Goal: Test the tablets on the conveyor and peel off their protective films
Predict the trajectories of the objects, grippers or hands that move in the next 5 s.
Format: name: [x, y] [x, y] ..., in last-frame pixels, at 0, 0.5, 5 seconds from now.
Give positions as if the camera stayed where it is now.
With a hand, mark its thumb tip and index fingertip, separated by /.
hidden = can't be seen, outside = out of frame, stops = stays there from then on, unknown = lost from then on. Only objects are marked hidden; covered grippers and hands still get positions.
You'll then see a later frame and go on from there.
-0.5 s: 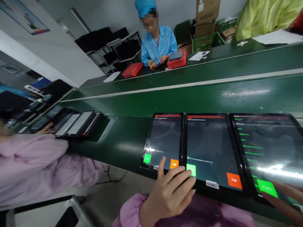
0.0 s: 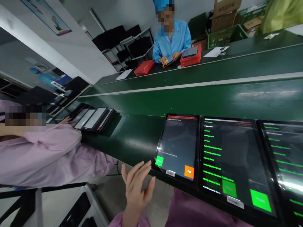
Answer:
left hand: [151, 174]/[154, 167] [158, 122]/[162, 119] [182, 126]/[192, 126]

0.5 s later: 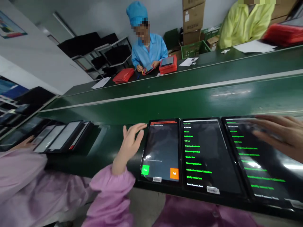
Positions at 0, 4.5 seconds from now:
left hand: [139, 132]/[144, 128] [164, 132]/[173, 130]

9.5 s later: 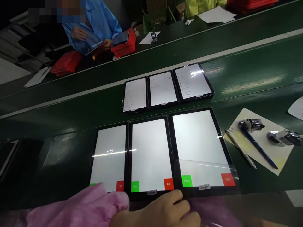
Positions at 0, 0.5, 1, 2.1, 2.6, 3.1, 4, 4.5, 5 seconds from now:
clear protective film: [201, 150] [195, 162] [193, 158] [194, 115] [201, 149] [195, 150] stops
clear protective film: [151, 156] [151, 156] [151, 156] [151, 156] [150, 159] [133, 116] [139, 157] [142, 177] [141, 187]
left hand: [202, 221]/[192, 226] [159, 129]/[165, 138] [168, 118]/[175, 115] [158, 170]/[157, 158] [138, 182]/[130, 188] [118, 109]/[112, 109] [108, 195]/[115, 191] [118, 127]/[124, 123] [119, 132]/[121, 134]

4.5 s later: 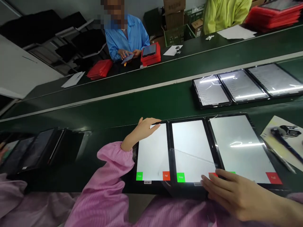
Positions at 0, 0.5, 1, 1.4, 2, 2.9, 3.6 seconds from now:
black tablet: [153, 153] [153, 153] [153, 153] [153, 153] [153, 153] [161, 151] [159, 151]
clear protective film: [190, 167] [191, 176] [193, 153] stops
clear protective film: [153, 153] [153, 153] [151, 180] [141, 177] [154, 153] [148, 111] [144, 157]
left hand: [158, 125]/[159, 122] [161, 128]/[161, 131] [147, 224]/[151, 226] [109, 224]/[115, 215] [140, 129]/[144, 126] [120, 173]/[136, 157] [118, 178]/[134, 159]
right hand: [209, 190]/[202, 186] [229, 194]/[213, 188] [189, 151]/[176, 141] [173, 149]/[164, 151] [158, 176]/[157, 178] [154, 109]/[155, 108] [170, 177]/[154, 165]

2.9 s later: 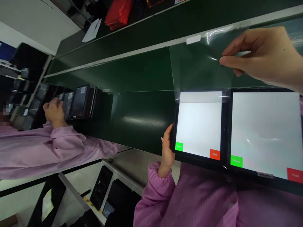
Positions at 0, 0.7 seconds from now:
clear protective film: [201, 68] [200, 128]
right hand: [217, 63]/[221, 60] [246, 161]/[223, 141]

